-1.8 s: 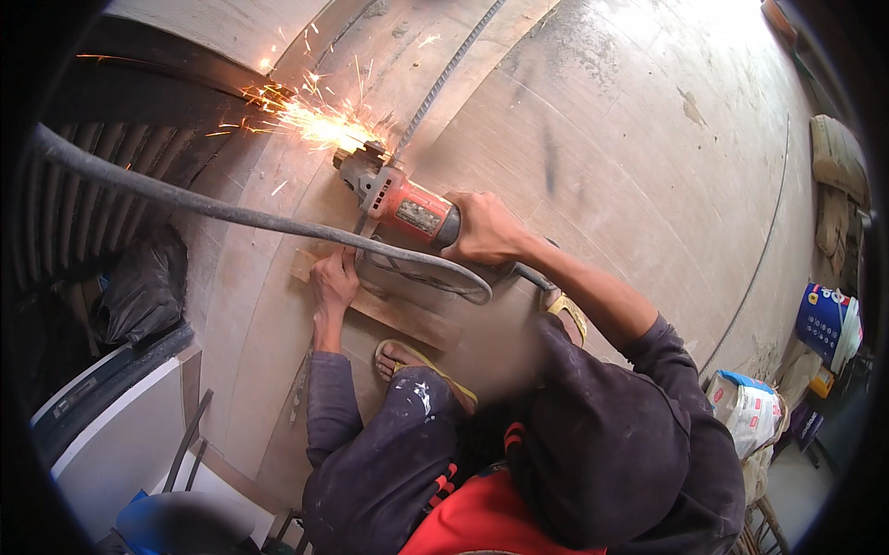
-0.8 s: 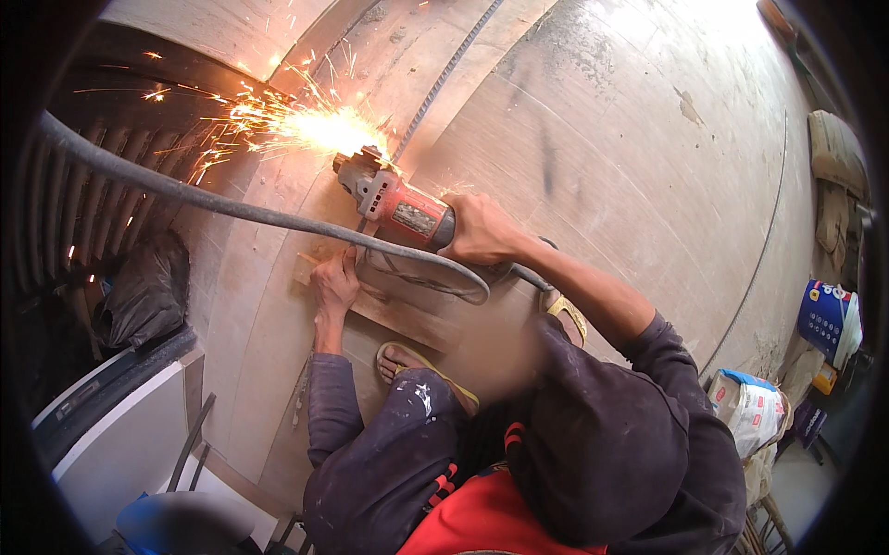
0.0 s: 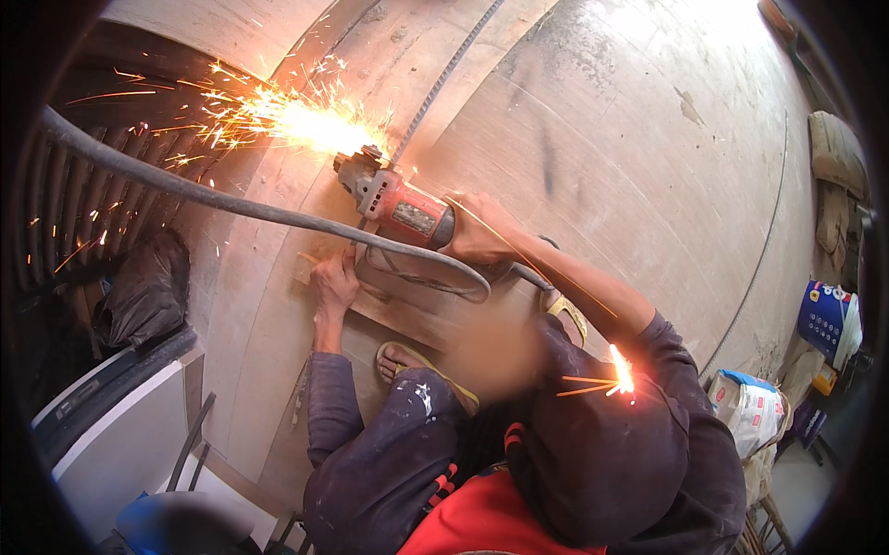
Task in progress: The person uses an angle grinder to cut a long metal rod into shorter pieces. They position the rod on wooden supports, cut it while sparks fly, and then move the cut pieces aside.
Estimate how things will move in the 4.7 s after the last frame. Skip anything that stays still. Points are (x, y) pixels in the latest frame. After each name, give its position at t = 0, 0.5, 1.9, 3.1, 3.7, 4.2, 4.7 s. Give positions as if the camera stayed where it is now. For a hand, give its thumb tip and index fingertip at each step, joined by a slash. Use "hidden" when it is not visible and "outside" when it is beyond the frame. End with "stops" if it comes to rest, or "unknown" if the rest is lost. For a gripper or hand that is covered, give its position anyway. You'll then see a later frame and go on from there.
red angle grinder: (396, 203) (395, 202) (396, 165) (298, 268) (238, 221) (300, 126) (309, 116)
long ribbed steel rod: (394, 160) (395, 159) (369, 219) stops
left hand: (352, 249)/(348, 259) (352, 249)/(347, 259) (469, 249)/(418, 197) (346, 339)/(310, 303) (259, 268)/(225, 240) (292, 175)/(274, 146) (307, 164)/(286, 129)
right hand: (443, 252)/(443, 216) (442, 251)/(446, 218) (425, 197)/(410, 182) (433, 255)/(410, 257) (408, 258)/(407, 244) (473, 266)/(471, 252) (490, 262)/(488, 250)

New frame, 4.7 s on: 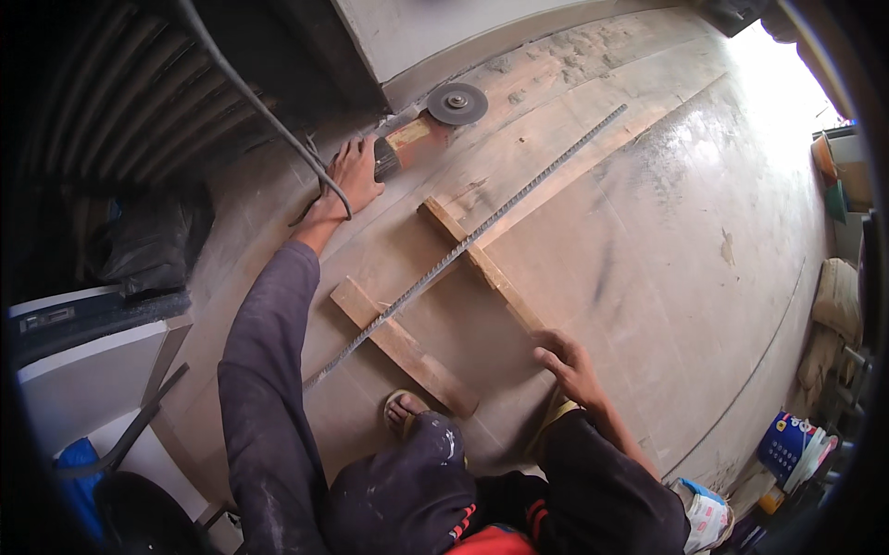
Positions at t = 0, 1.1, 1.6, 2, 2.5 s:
long ribbed steel rod: (438, 269) (438, 269) (438, 270) (451, 278) (457, 274)
left hand: (380, 184)/(373, 140) (357, 278)/(343, 263) (412, 299)/(405, 293) (421, 309)/(408, 306) (436, 304)/(417, 308)
right hand: (536, 351)/(532, 336) (541, 353)/(538, 339) (538, 382)/(539, 357) (547, 383)/(548, 360) (600, 275)/(605, 249)

